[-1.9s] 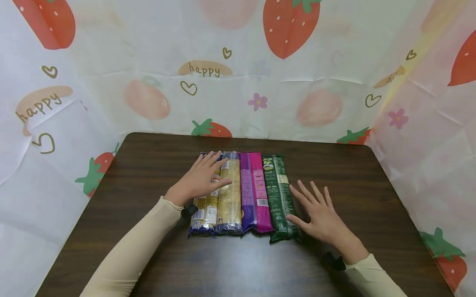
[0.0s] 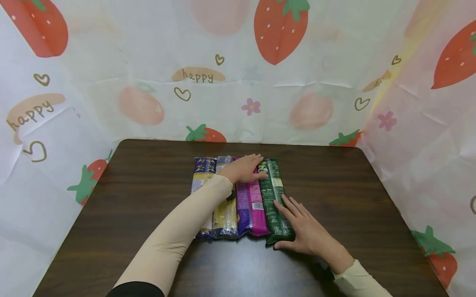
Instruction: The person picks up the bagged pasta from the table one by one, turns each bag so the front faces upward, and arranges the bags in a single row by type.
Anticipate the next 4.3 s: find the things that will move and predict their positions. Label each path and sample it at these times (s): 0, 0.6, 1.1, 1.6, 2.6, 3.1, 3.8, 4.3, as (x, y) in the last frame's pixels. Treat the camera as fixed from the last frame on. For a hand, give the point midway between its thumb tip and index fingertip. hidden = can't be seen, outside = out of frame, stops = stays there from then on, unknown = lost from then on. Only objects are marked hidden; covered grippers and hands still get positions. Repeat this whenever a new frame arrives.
green Olivoilà spaghetti bag: (275, 200) (275, 200) (275, 200) (276, 199) (280, 195) (280, 193) (281, 189) (282, 187)
right hand: (268, 217) (268, 218) (268, 217) (272, 217) (282, 209) (284, 205) (286, 195) (289, 191)

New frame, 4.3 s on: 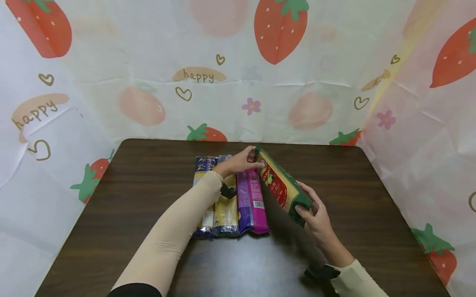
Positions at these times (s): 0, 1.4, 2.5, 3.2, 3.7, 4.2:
green Olivoilà spaghetti bag: (283, 185) (274, 180) (275, 183) (286, 183) (292, 185) (295, 188)
left hand: (257, 154) (249, 150) (254, 154) (265, 153) (273, 158) (278, 163)
right hand: (289, 189) (286, 192) (285, 201) (291, 198) (295, 198) (296, 201)

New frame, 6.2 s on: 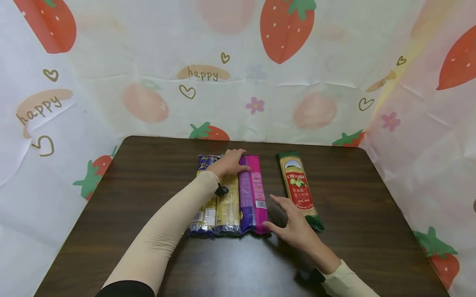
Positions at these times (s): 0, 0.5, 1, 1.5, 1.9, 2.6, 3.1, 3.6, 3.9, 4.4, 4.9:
right hand: (262, 205) (250, 210) (247, 209) (248, 209) (252, 209) (259, 211) (259, 209) (259, 208) (260, 207) (260, 205) (264, 201)

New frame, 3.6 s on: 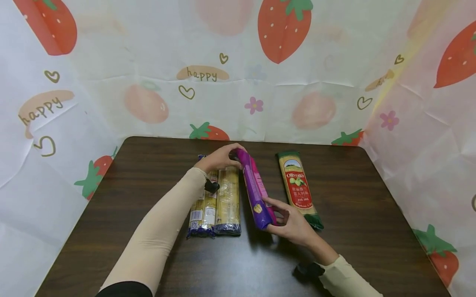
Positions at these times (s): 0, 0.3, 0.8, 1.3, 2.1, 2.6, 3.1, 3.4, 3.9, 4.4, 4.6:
left hand: (242, 159) (241, 159) (242, 156) (240, 152) (239, 153) (237, 148) (237, 149) (238, 150) (244, 153) (250, 153) (252, 154)
right hand: (258, 207) (259, 206) (260, 203) (263, 200) (269, 194) (269, 193) (267, 195) (264, 199) (265, 204) stops

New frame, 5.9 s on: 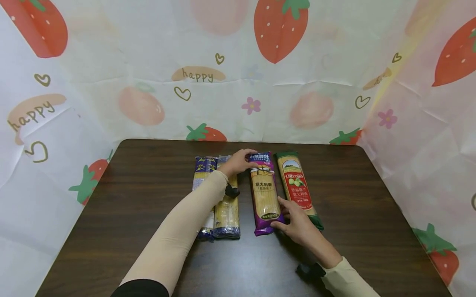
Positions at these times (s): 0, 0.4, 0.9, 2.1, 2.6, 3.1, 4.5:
clear La Sicilia spaghetti bag: (227, 197) (227, 197) (227, 197) (227, 197) (227, 197) (227, 198) (238, 189)
left hand: (254, 158) (251, 156) (239, 156) (228, 163) (228, 164) (228, 165) (226, 156)
right hand: (269, 207) (269, 207) (260, 207) (225, 214) (223, 215) (223, 215) (239, 208)

